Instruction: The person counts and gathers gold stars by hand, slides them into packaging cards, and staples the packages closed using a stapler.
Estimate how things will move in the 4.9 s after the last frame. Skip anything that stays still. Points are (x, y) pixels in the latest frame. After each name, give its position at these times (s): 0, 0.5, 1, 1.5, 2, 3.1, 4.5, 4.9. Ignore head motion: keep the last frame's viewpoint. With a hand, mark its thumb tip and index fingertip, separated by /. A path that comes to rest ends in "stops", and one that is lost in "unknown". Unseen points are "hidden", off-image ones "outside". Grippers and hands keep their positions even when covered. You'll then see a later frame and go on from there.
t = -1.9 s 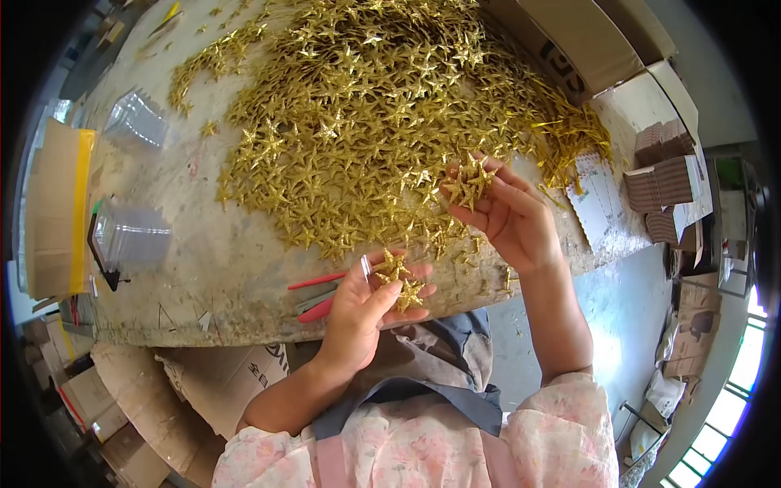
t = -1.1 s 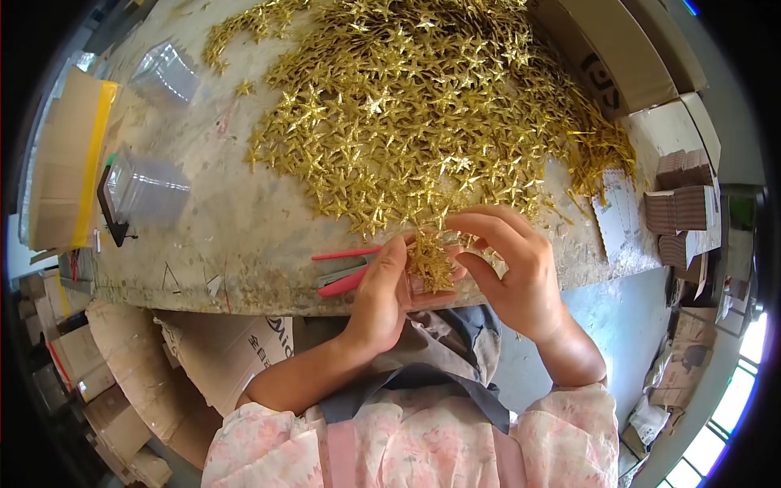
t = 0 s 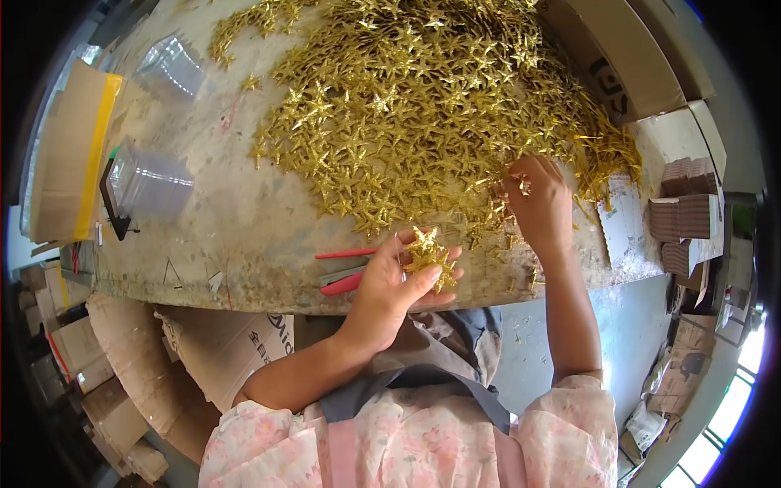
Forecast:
bunch of gold stars: (430, 259) (434, 259) (438, 264) (436, 263) (442, 260) (447, 247) (449, 244) (432, 253)
clear plastic blister tray: (423, 261) (429, 262) (433, 268) (434, 267) (437, 261) (443, 248) (446, 249) (420, 256)
small bundle of gold ties: hidden hidden hidden hidden hidden (614, 214) (536, 237) (415, 229)
left hand: (436, 265)/(432, 233) (434, 264)/(433, 230) (447, 278)/(446, 239) (456, 279)/(452, 242) (445, 277)/(438, 236) (441, 256)/(445, 225) (422, 228)/(450, 212) (386, 230)/(425, 233)
right hand: (510, 183)/(518, 174) (489, 239)/(480, 223) (467, 270)/(455, 249) (467, 274)/(453, 252) (562, 238)/(561, 228) (611, 231)/(605, 231) (532, 245)/(540, 239) (431, 248)/(436, 238)

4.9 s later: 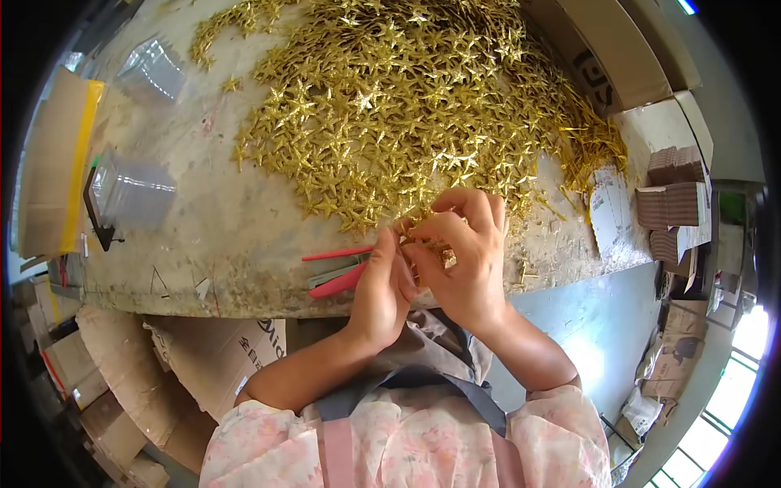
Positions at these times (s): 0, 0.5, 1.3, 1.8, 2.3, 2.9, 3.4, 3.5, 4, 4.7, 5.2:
printed Christmas backing card: (611, 211) (611, 211) (618, 201) (536, 251) (437, 243) (399, 239) (423, 254) (418, 256) (416, 254) (418, 247) (415, 247)
bunch of gold stars: (421, 250) (430, 242) (448, 244) (451, 243) (429, 237) (404, 230) (427, 261) stops
clear plastic blister tray: (409, 254) (427, 245) (444, 247) (448, 248) (429, 242) (405, 234) (428, 264) (426, 265) (426, 267) (430, 261) (428, 261)
small bundle of gold ties: (403, 227) (407, 241) (424, 245) (435, 262) (425, 239) (413, 212) (447, 244) stops
left hand: (373, 229)/(413, 231) (415, 245)/(430, 211) (447, 272)/(451, 223) (416, 231)/(455, 213) (432, 251)/(445, 232) (408, 237)/(427, 205) (384, 250)/(412, 238) (380, 252)/(408, 243) (418, 277)/(421, 242) (417, 267)/(426, 239) (414, 265)/(425, 238)
right hand: (420, 245)/(425, 235) (477, 259)/(477, 242) (613, 231)/(614, 233) (561, 251)/(560, 230) (459, 253)/(472, 215) (435, 301)/(436, 255) (461, 256)/(458, 256) stops

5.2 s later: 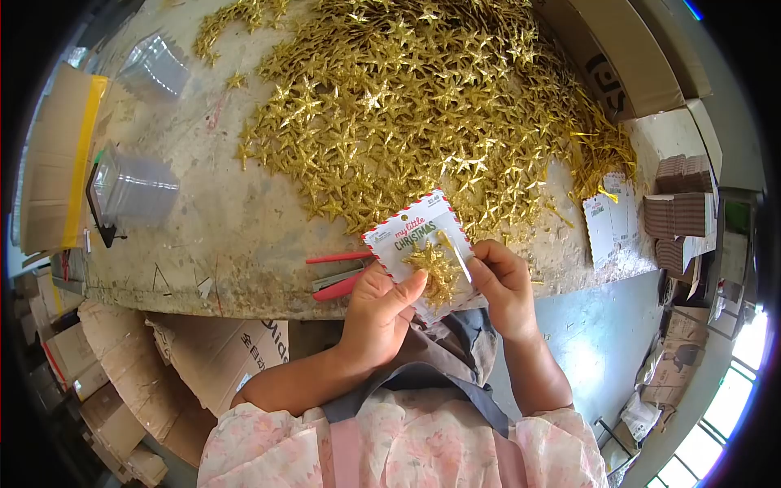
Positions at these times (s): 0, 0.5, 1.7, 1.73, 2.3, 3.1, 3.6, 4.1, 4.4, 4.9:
red stapler: (334, 277) (334, 277) (334, 277) (334, 277) (334, 277) (334, 277) (357, 275) (383, 274) (396, 290) (394, 289)
printed Christmas backing card: (422, 255) (422, 256) (411, 257) (411, 257) (407, 258) (402, 261) (356, 249) (263, 241) (301, 235) (337, 226)
bunch of gold stars: (433, 270) (434, 270) (426, 272) (425, 271) (421, 274) (416, 278) (370, 263) (271, 254) (308, 250) (340, 241)
clear plastic blister tray: (434, 268) (433, 269) (424, 271) (424, 270) (421, 271) (414, 274) (370, 261) (273, 250) (311, 246) (345, 238)
small bundle of gold ties: (451, 250) (449, 249) (439, 249) (439, 249) (435, 249) (428, 253) (387, 245) (284, 228) (326, 226) (362, 223)
left hand: (420, 273)/(432, 245) (420, 276)/(430, 255) (409, 278)/(416, 240) (408, 278)/(415, 241) (407, 280)/(412, 246) (399, 286)/(407, 259) (345, 273)/(348, 239) (240, 270)/(253, 228) (281, 261)/(287, 227) (388, 298)/(376, 258)
right hand: (469, 262)/(462, 265) (467, 261)/(461, 265) (462, 263)/(459, 273) (463, 263)/(459, 273) (459, 265)/(457, 275) (453, 266)/(448, 277) (447, 263)/(452, 261) (370, 306)/(375, 249) (389, 323)/(380, 270) (388, 313)/(393, 291)

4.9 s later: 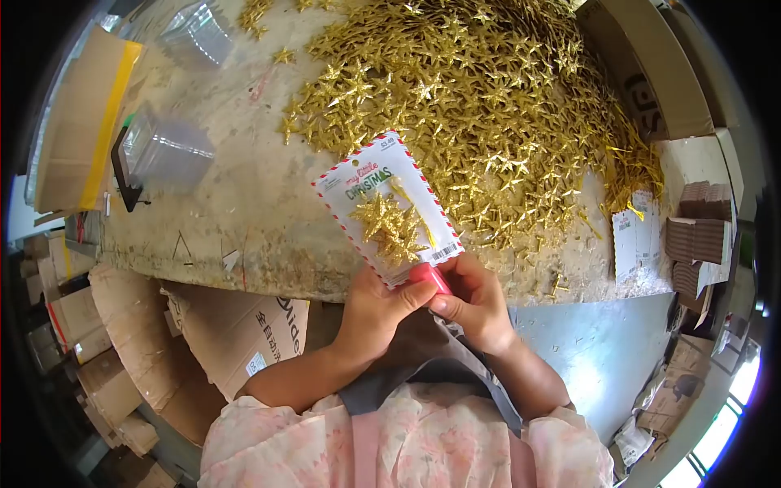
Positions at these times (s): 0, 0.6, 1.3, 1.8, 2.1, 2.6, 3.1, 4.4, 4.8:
red stapler: (428, 279) (462, 269) (453, 265) (450, 261) (484, 274) (467, 272) hidden (470, 258) (442, 257)
printed Christmas backing card: (387, 209) (399, 206) (442, 202) (450, 203) (427, 188) (439, 208) (444, 208) (469, 201) (448, 202)
bunch of gold stars: (388, 223) (395, 212) (441, 213) (448, 210) (426, 194) (446, 215) (454, 216) (475, 213) (454, 212)
clear plastic blister tray: (393, 221) (396, 216) (436, 211) (443, 207) (422, 189) (439, 211) (447, 212) (475, 206) (455, 208)
small bundle of gold ties: (412, 209) (413, 225) (411, 226) (421, 218) (399, 189) (405, 212) (412, 208) (475, 184) (458, 187)
left hand: (431, 285)/(421, 244) (373, 224)/(383, 187) (443, 292)/(444, 228) (442, 261)/(456, 249) (387, 204)/(401, 175) (427, 231)/(433, 202) (434, 231)/(438, 205) (432, 215)/(421, 164) (454, 262)/(462, 247)
right hand: (428, 301)/(431, 281) (460, 301)/(455, 251) (454, 288)/(452, 255) (445, 284)/(453, 255) (490, 307)/(478, 258) (473, 296)/(468, 251) unknown

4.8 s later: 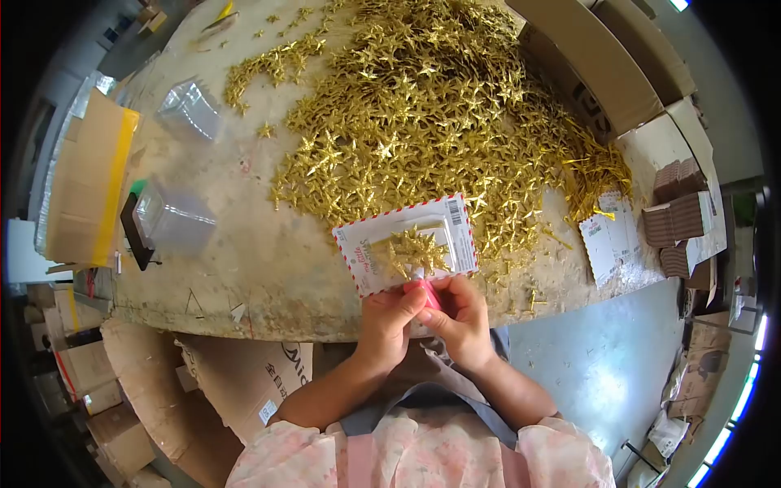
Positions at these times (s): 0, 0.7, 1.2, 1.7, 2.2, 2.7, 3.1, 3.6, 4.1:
red stapler: (422, 293) (345, 321) (361, 300) stops
clear plastic blister tray: hidden hidden hidden (386, 291) (383, 302) (393, 299) (407, 287) (427, 281) (431, 279)
bunch of gold stars: hidden hidden hidden hidden hidden (484, 153) (498, 153) (434, 267) (439, 268)
left hand: (417, 292)/(425, 279) (227, 346)/(213, 321) (302, 278)/(300, 282) (380, 283)/(385, 236) (383, 299)/(389, 266) (387, 285)/(399, 259) (406, 270)/(420, 246) (408, 253)/(436, 240) (441, 277)/(438, 245)
right hand: (416, 313)/(426, 291) (357, 335)/(338, 295) (369, 302)/(346, 270) (426, 324)/(408, 307) (450, 199)/(432, 161) (477, 148)/(476, 148) (504, 147)/(501, 139) (466, 276)/(439, 254) (485, 261)/(480, 240)

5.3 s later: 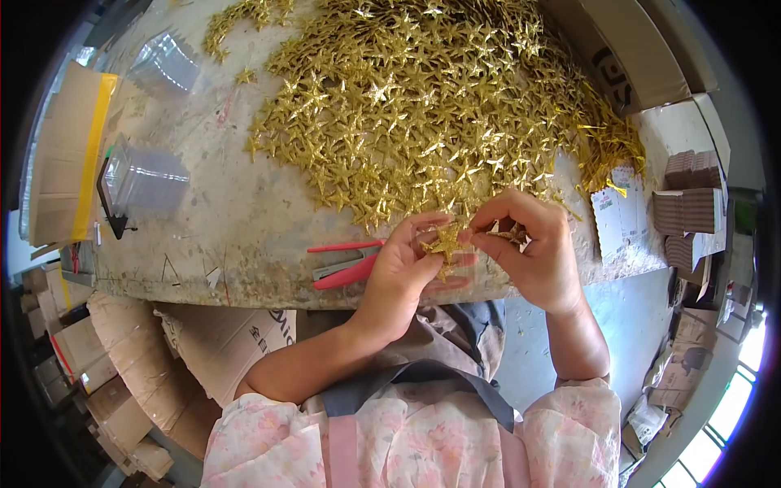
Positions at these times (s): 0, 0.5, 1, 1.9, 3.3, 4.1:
bunch of gold stars: (444, 244) (436, 249) (441, 253) (446, 261) (442, 254) (438, 249)
left hand: (444, 254)/(446, 216) (447, 264)/(451, 221) (427, 240)/(445, 219) (461, 273)/(457, 226) (426, 237)/(444, 216) (444, 260)/(442, 218)
right hand: (479, 239)/(482, 226) (464, 263)/(461, 250) (452, 274)/(451, 257) (471, 259)/(462, 238) (463, 281)/(458, 256) (485, 167)/(489, 135)

